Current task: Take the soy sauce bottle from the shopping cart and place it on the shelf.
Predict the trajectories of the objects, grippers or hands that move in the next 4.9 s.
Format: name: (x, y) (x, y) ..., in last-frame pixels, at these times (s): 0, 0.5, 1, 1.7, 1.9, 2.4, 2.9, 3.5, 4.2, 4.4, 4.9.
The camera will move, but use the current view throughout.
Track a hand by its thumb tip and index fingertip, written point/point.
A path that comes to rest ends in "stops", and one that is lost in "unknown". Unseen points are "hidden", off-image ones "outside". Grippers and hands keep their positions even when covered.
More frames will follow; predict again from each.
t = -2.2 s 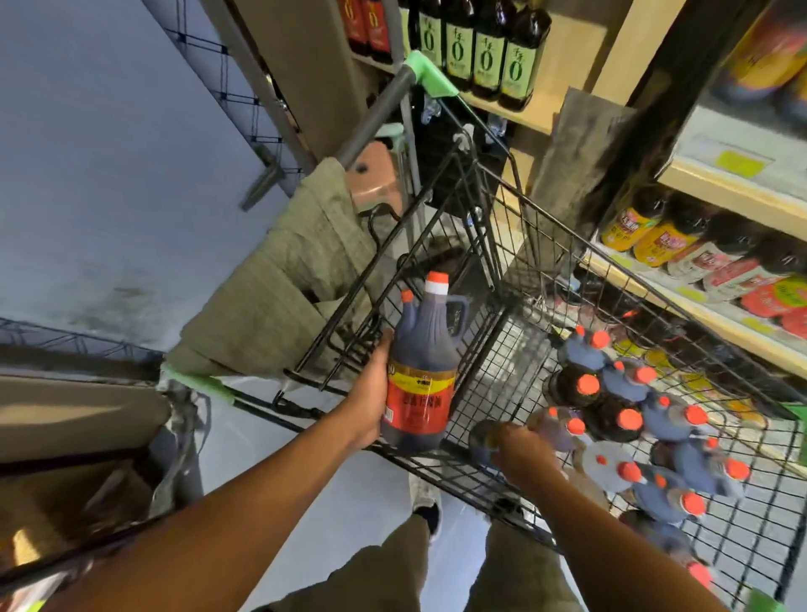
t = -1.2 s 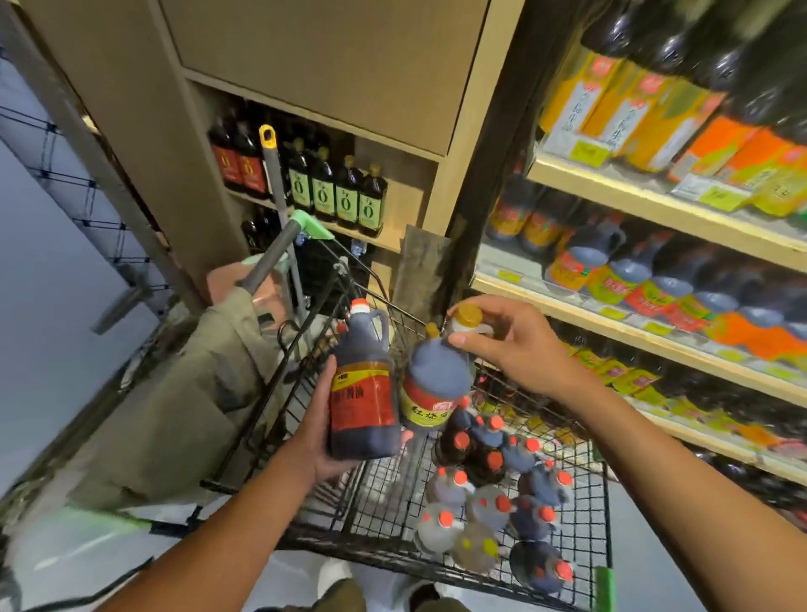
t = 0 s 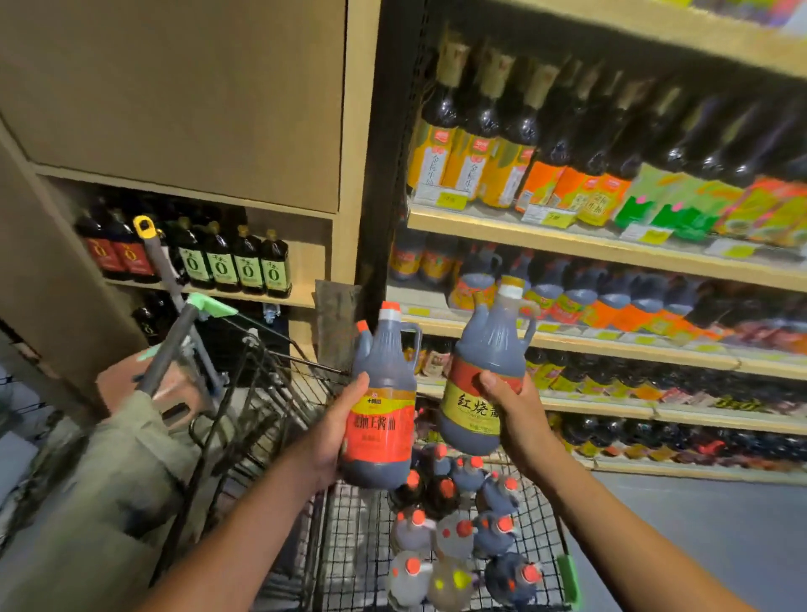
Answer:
red-label soy sauce jug with red cap: (381, 406) (588, 450) outside outside outside outside outside outside outside outside outside
yellow-label soy sauce jug with gold cap: (485, 376) (752, 498) outside outside outside outside outside outside outside outside outside
left hand: (379, 375)/(407, 405) (617, 444)/(592, 446) outside outside outside outside outside outside outside outside outside
right hand: (474, 375)/(476, 354) (755, 496)/(706, 451) outside outside outside outside outside outside outside outside outside

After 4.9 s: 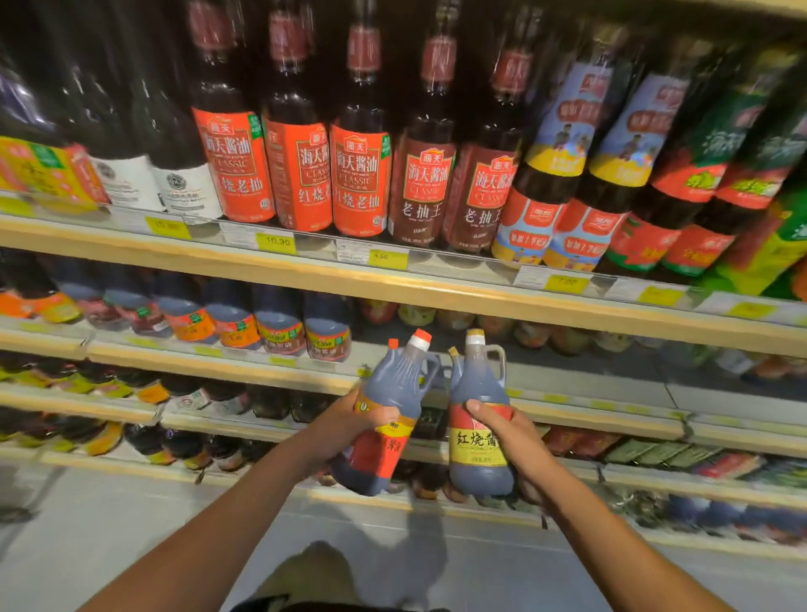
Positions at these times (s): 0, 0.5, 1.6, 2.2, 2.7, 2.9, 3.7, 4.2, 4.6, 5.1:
red-label soy sauce jug with red cap: (382, 420) (346, 406) (335, 388) (360, 395) (384, 387) (384, 385) (390, 347) (391, 338) (388, 337) (373, 335)
yellow-label soy sauce jug with gold cap: (479, 420) (450, 370) (452, 344) stops
left hand: (400, 416)/(405, 395) (357, 395)/(357, 387) (345, 380)/(340, 369) (365, 371)/(365, 384) (387, 381)/(384, 372) (390, 409)/(375, 368) (380, 367)/(368, 334) (354, 360)/(372, 337) (328, 354)/(334, 347) (316, 346)/(315, 325)
right hand: (463, 409)/(465, 412) (433, 356)/(439, 361) (446, 356)/(459, 358) (434, 385)/(429, 389) (382, 407)/(383, 394) (380, 426)/(385, 383) (379, 367)/(399, 340) (383, 358)/(397, 347) (385, 353)/(396, 348) (378, 356)/(386, 341)

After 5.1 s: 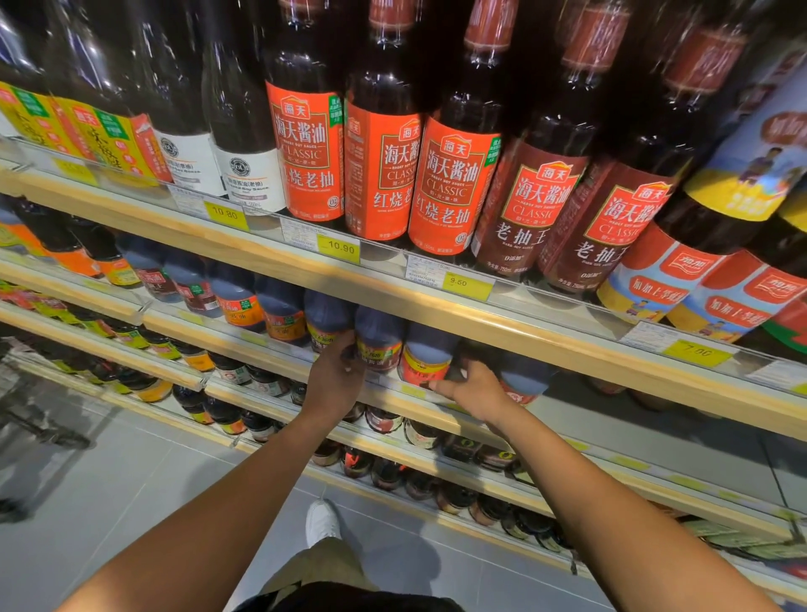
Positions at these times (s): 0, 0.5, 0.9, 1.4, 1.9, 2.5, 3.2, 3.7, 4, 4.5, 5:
yellow-label soy sauce jug with gold cap: (525, 377) (517, 384) (508, 382) (478, 371) (484, 373) (484, 373) hidden hidden hidden hidden hidden
left hand: (363, 358)/(366, 334) (365, 358)/(366, 336) (365, 358)/(364, 334) (368, 359)/(365, 334) (380, 380)/(367, 342) (335, 436)/(306, 360) outside outside outside outside outside
right hand: (430, 382)/(440, 363) (517, 399)/(527, 398) (501, 395)/(514, 390) (471, 387)/(486, 374) (476, 400)/(493, 391) (400, 444)/(424, 362) outside outside outside outside outside

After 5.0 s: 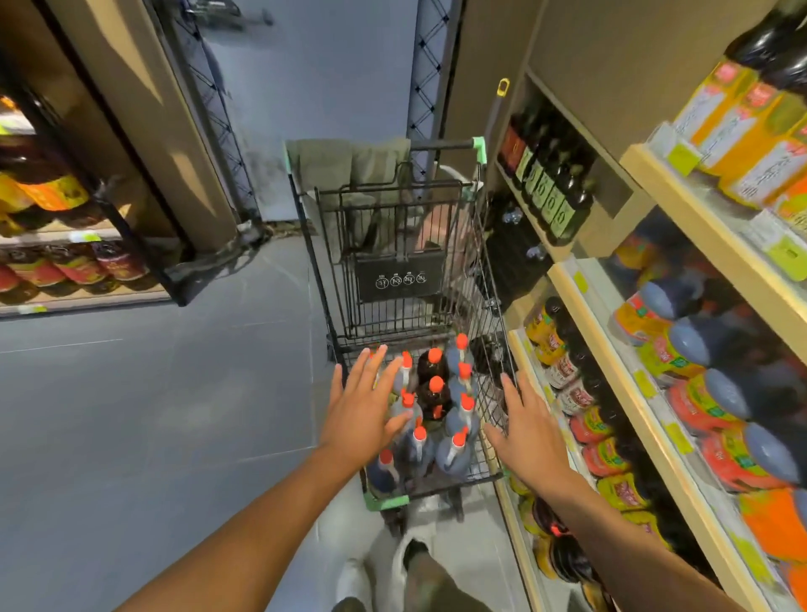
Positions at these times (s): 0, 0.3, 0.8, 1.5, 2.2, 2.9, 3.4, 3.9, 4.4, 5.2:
olive-and-red-label dark soy sauce jug: (462, 384) (462, 384) (462, 384) (465, 365) (438, 326) (389, 343) (370, 335) (396, 301) (409, 271) (463, 261)
olive-and-red-label soybean sauce jug: (459, 353) (459, 353) (459, 353) (459, 353) (459, 353) (459, 353) (460, 351) (466, 289) (471, 252) (571, 272)
left hand: (410, 407)/(398, 353) (426, 367)/(414, 324) (434, 363)/(418, 330) (411, 355)/(411, 353) (426, 303)/(441, 306) (372, 310)/(402, 329) (374, 304)/(379, 331) (393, 264)/(411, 296) (387, 233)/(428, 256) (462, 218)/(486, 264)
right hand: (485, 422)/(506, 373) (482, 382)/(492, 362) (475, 377)/(474, 374) (468, 355)/(469, 354) (449, 261)/(446, 272) (455, 354)/(457, 359) (469, 340)/(468, 349) (492, 256)/(484, 264) (495, 211)/(494, 204) (554, 241)/(571, 248)

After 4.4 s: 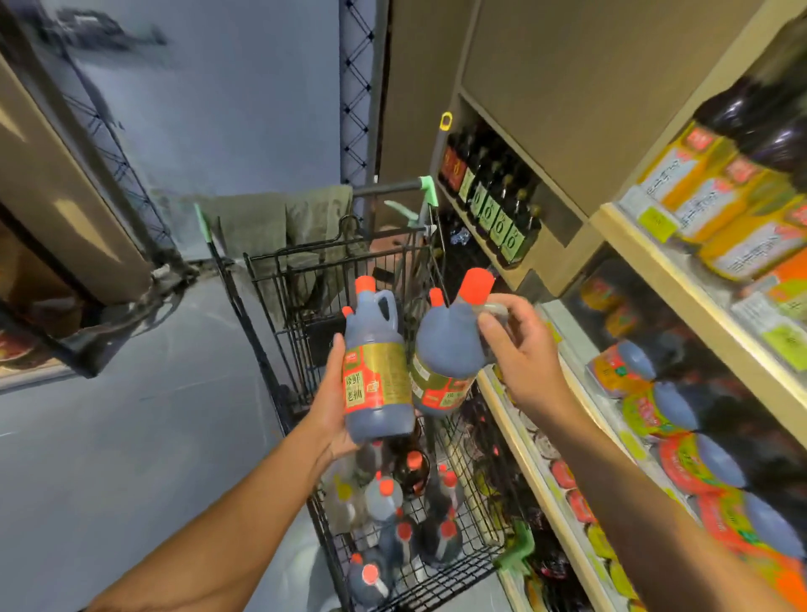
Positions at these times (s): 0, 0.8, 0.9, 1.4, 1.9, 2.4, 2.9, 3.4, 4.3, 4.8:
olive-and-red-label dark soy sauce jug: (376, 368) (447, 380) (492, 400) outside hidden hidden hidden hidden hidden hidden
olive-and-red-label soybean sauce jug: (450, 350) (624, 471) (735, 543) hidden hidden hidden hidden hidden hidden hidden
left hand: (345, 337)/(398, 356) (451, 352)/(476, 382) (503, 388)/(520, 405) outside unknown
right hand: (480, 317)/(478, 310) (590, 417)/(582, 374) (650, 457)/(633, 405) outside unknown

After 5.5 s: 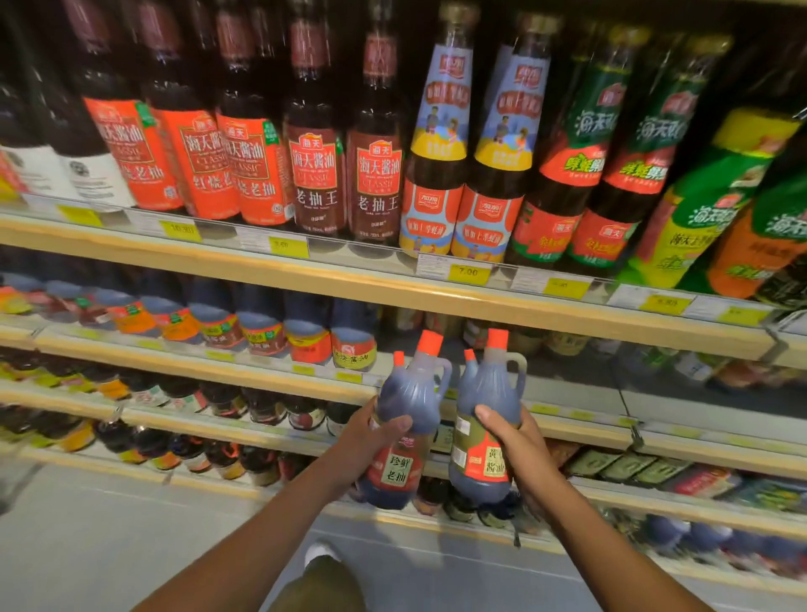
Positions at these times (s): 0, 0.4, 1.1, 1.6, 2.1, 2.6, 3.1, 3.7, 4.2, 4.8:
olive-and-red-label dark soy sauce jug: (403, 428) (383, 421) (359, 404) (363, 401) (381, 401) (398, 411) (397, 390) (405, 352) (403, 344) (404, 344)
olive-and-red-label soybean sauce jug: (485, 424) (471, 398) (449, 354) (455, 354) (460, 347) stops
left hand: (414, 422)/(410, 405) (390, 412)/(388, 402) (367, 391)/(362, 387) (366, 383)/(370, 385) (380, 380)/(395, 391) (388, 383)/(416, 402) (388, 410)/(384, 382) (392, 374)/(379, 342) (387, 350)/(386, 324) (384, 344)/(375, 343)
right hand: (475, 411)/(478, 396) (452, 382)/(463, 380) (435, 334)/(451, 350) (446, 352)/(470, 359) (451, 383)/(453, 375) (398, 411)/(403, 427) (395, 430)/(401, 376) (399, 374)/(415, 351) (397, 361)/(413, 354) (458, 354)/(475, 374)

